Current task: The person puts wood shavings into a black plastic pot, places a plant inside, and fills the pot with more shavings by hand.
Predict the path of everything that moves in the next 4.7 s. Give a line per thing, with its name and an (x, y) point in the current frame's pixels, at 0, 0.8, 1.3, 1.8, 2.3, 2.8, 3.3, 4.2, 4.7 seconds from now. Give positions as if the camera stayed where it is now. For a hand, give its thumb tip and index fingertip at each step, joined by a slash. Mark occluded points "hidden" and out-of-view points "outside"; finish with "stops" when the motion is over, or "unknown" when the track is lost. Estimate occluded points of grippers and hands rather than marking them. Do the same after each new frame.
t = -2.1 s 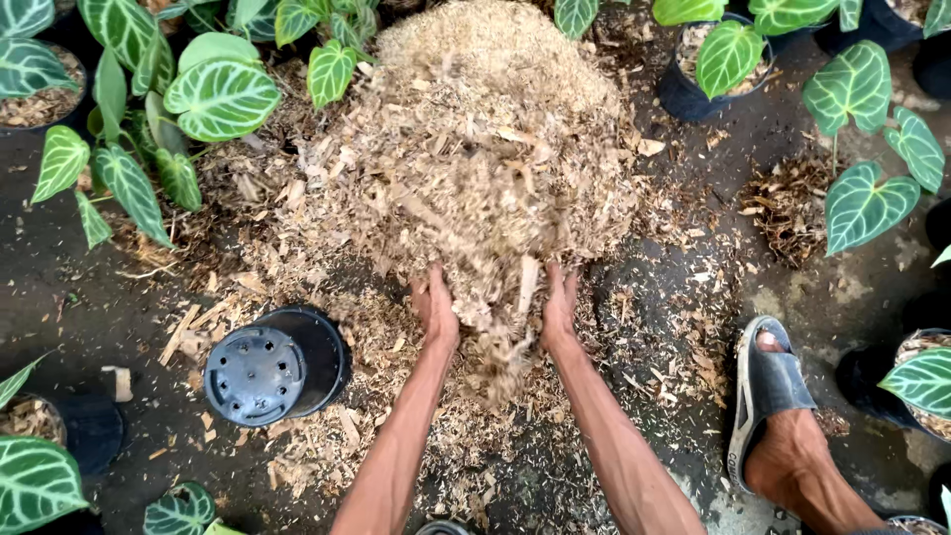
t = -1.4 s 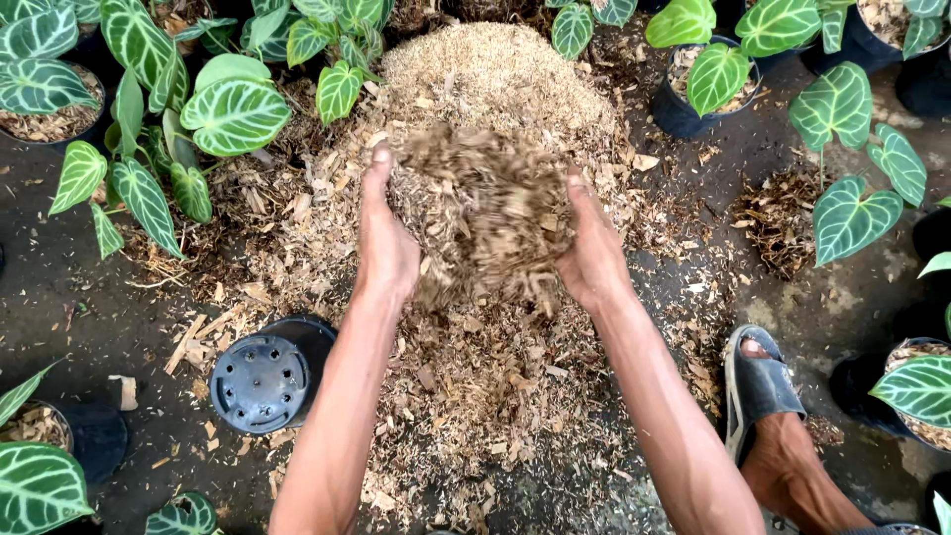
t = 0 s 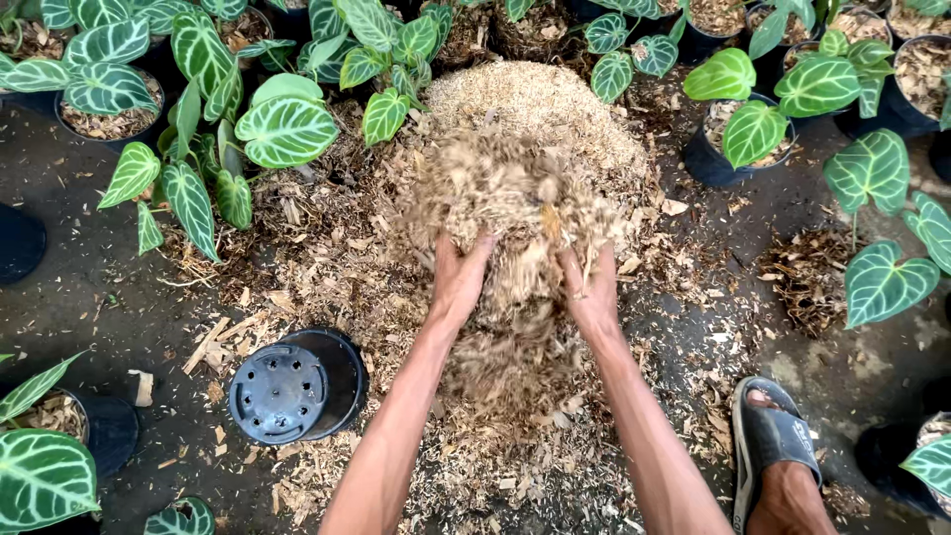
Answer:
black plastic pot: (296, 386) (296, 386) (296, 386) (296, 386) (296, 386) (296, 386) (296, 386) (296, 386) (296, 406)
wood shavings: (513, 215) (494, 280) (493, 304) (523, 255) (493, 290) (497, 267) (482, 271) (455, 281) (446, 287)
left hand: (490, 231)/(439, 226) (432, 320)/(398, 296) (447, 332)/(450, 325) (451, 233)/(439, 194) (435, 371)/(416, 346) (443, 423)/(393, 403) (465, 328)/(443, 299) (442, 296)/(420, 267) (370, 416)/(320, 330)
right hand: (562, 248)/(610, 235) (544, 405)/(579, 373) (534, 369)/(546, 376) (587, 282)/(590, 281) (495, 417)/(522, 369) (462, 453)/(452, 406) (508, 328)/(478, 296) (514, 261)/(501, 232) (396, 264)/(412, 237)

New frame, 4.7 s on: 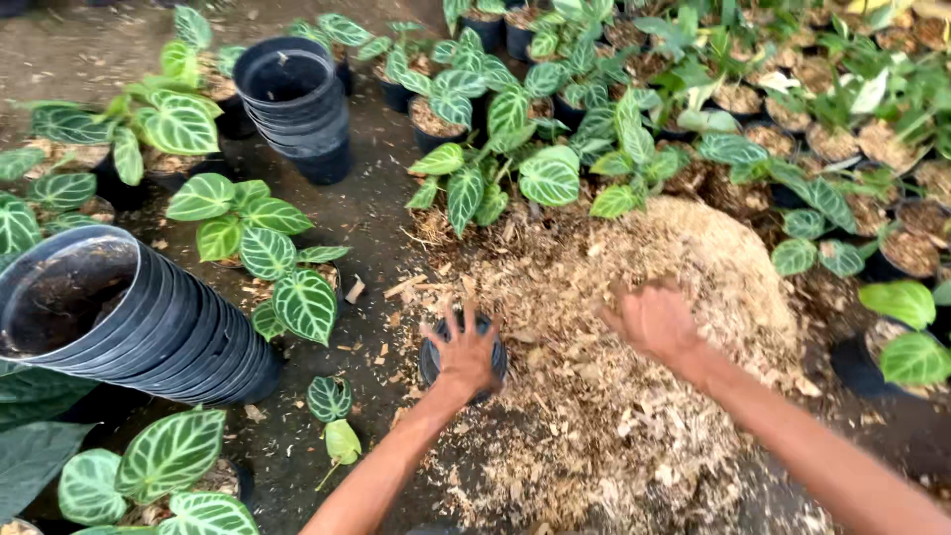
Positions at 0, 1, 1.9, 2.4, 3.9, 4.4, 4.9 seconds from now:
black plastic pot: (462, 357) (506, 304) (485, 314) stops
wood shavings: (639, 334) (639, 334) (669, 314) (641, 308) (496, 323) (636, 312) (636, 312)
left hand: (503, 396)/(499, 315) (475, 310)/(452, 293) (632, 295)/(599, 272) (622, 301)/(595, 294) (489, 299)/(499, 300) (544, 312)/(540, 293) (629, 305)/(611, 275)
right hand: (596, 298)/(610, 287) (521, 353)/(511, 345) (611, 330)/(666, 284) (622, 338)/(633, 293) (525, 314)/(521, 291) (562, 305)/(565, 298) (653, 330)/(667, 320)

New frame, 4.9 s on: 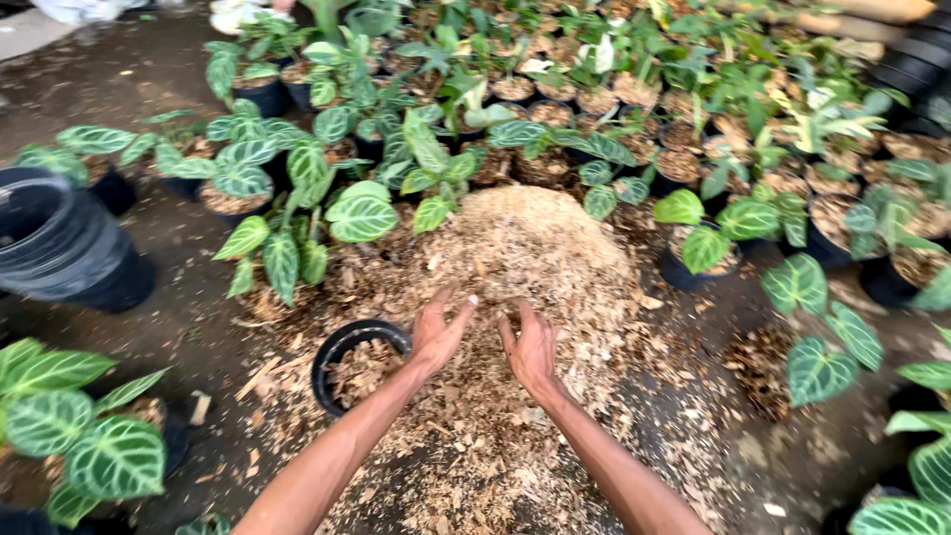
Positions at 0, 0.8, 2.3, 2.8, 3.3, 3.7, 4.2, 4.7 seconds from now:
plant with white-veined leaves: (609, 178) (609, 178) (609, 178) (609, 178) (609, 178) (592, 179) (587, 172) (577, 153)
left hand: (473, 303)/(452, 281) (483, 324)/(471, 288) (502, 202)/(488, 186) (524, 192)/(508, 178) (563, 179)/(558, 159) (549, 170)/(546, 160) (530, 175)/(531, 169) (494, 215)/(491, 194)
right hand: (503, 315)/(512, 301) (600, 348)/(627, 327) (537, 214)/(560, 189) (555, 185)/(563, 170) (594, 209)/(600, 203) (591, 205)/(593, 199) (585, 189)/(588, 184) (580, 183)/(589, 164)

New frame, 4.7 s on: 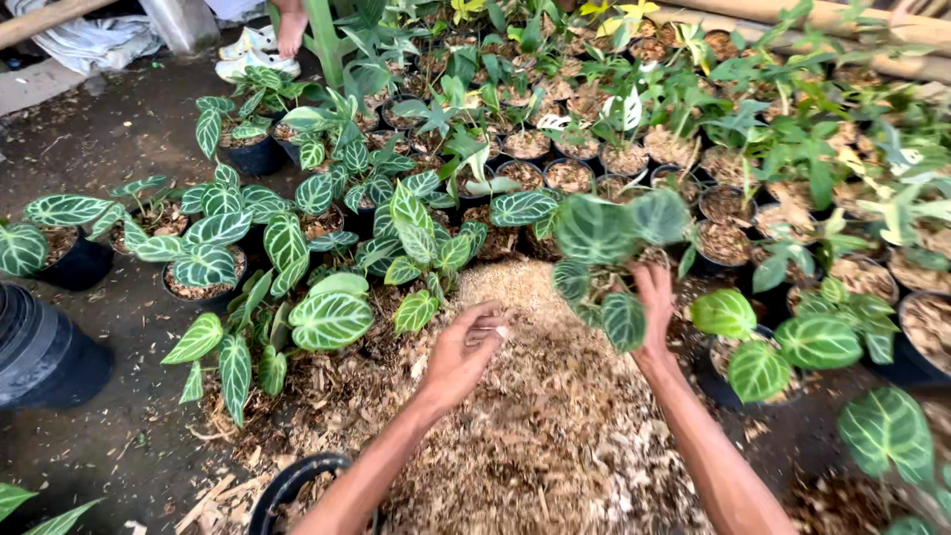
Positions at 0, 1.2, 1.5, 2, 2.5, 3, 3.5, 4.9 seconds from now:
plant with white-veined leaves: (612, 265) (538, 315) (404, 314) (365, 356) (413, 342) (397, 370) (328, 432) (246, 487)
left hand: (501, 337)/(501, 305) (331, 431)/(350, 404) (216, 426)/(230, 377) (219, 453)/(216, 416) (215, 393)/(246, 383) (399, 427)/(374, 359) (365, 443)/(369, 372) (286, 490)/(294, 473)
right hand: (615, 286)/(628, 265) (554, 360)/(569, 311) (406, 373)/(453, 287) (465, 350)/(460, 316) (436, 393)/(484, 322) (432, 384)/(433, 376) (382, 453)/(364, 421) outside/(320, 455)

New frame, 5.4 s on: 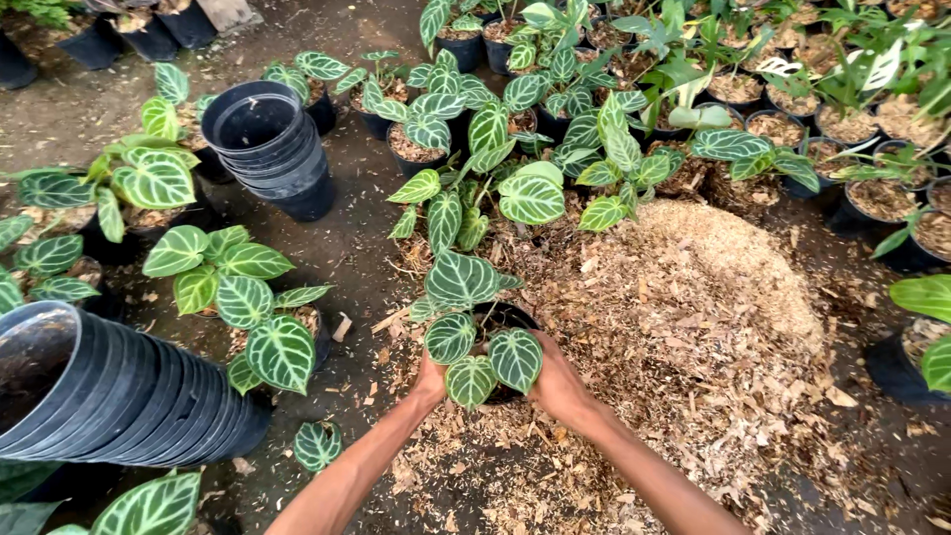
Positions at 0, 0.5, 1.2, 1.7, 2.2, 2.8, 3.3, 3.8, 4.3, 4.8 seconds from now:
plant with white-veined leaves: (473, 330) (491, 329) (499, 336) (501, 337) (489, 348) (487, 346) (491, 347) (494, 331) stops
wood shavings: (684, 334) (684, 334) (684, 334) (633, 369) (552, 311) (691, 331) (691, 331) (691, 331) (671, 342) (645, 330)
left hand: (454, 339)/(461, 326) (491, 351)/(494, 335) (505, 371)/(493, 334) (480, 342)/(488, 328) (471, 357)/(461, 336) (473, 352)/(469, 339) (471, 347)/(464, 333) (444, 354)/(444, 338) (629, 369)/(631, 332) (618, 338)/(597, 313)
right hand: (518, 374)/(512, 342) (595, 432)/(586, 359) (641, 398)/(613, 361) (612, 384)/(616, 343) (548, 331)/(564, 296) (547, 298)/(536, 308) (572, 286)/(542, 304) (587, 279)/(552, 292) (653, 338)/(662, 315) (612, 369)/(636, 306)

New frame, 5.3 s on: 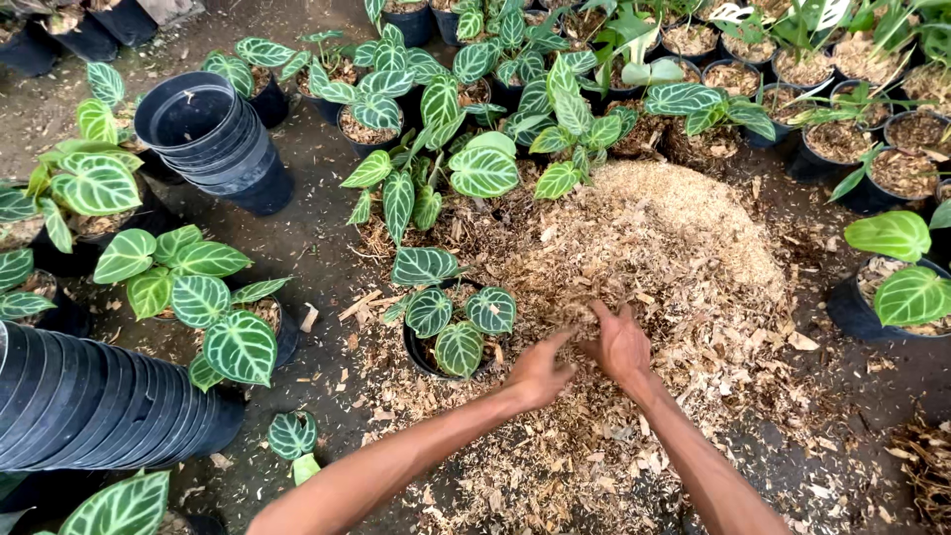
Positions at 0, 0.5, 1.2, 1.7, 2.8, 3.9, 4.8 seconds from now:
plant with white-veined leaves: (446, 309) (446, 309) (419, 304) (415, 321) (430, 319) stops
wood shavings: (582, 327) (650, 304) (650, 304) (465, 356) (634, 308) stops
left hand: (566, 366)/(570, 325) (413, 351)/(398, 341) (436, 362)/(420, 355) (437, 377)/(414, 353) (459, 347)/(448, 344) (456, 423)/(453, 374) (540, 396)/(547, 345)
right hand: (593, 333)/(587, 295) (539, 363)/(551, 309) (521, 380)/(526, 327) (468, 388)/(473, 327) (472, 380)/(477, 343) (494, 381)/(465, 327) (563, 359)/(583, 309)

